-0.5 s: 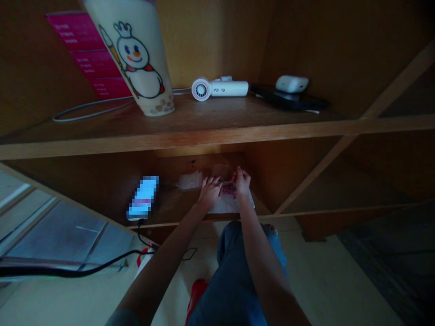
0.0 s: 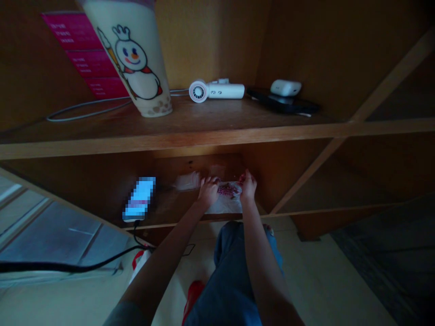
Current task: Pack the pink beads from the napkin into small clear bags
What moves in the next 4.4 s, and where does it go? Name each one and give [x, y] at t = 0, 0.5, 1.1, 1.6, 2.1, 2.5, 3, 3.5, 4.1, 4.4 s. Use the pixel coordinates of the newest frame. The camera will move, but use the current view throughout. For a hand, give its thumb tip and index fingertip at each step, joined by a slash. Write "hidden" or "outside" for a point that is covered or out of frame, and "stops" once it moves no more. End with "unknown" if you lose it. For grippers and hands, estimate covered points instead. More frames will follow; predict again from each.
small clear plastic bag: [215, 174] [218, 165] [221, 170] [227, 173] [225, 173] [223, 175] [222, 177] [219, 173] [226, 175] [227, 174]
left hand: [216, 189]/[221, 182] [216, 171]/[219, 164] [214, 171]/[212, 165] [224, 175]/[223, 174] [225, 175]/[226, 178] [223, 179]/[224, 180] [221, 183]/[222, 183] [220, 184]/[222, 179] [218, 179]/[215, 174] [220, 177]/[218, 174]
right hand: [247, 170]/[244, 177] [242, 171]/[238, 172] [233, 174]/[230, 174] [229, 177]/[228, 178] [226, 180]/[226, 179] [227, 179]/[226, 180] [232, 177]/[233, 174] [221, 178]/[216, 178] [237, 170]/[229, 173] [239, 169]/[229, 173]

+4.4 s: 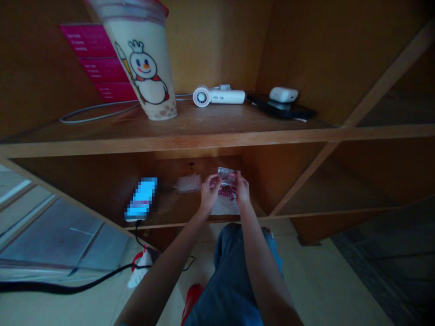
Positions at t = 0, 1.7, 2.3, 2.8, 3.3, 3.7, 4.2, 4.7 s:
small clear plastic bag: [228, 176] [224, 177] [216, 171] [190, 179] stops
left hand: [221, 179]/[219, 175] [221, 178]/[220, 170] [206, 173]/[206, 167] [181, 179]/[177, 174] [182, 181]/[180, 178] stops

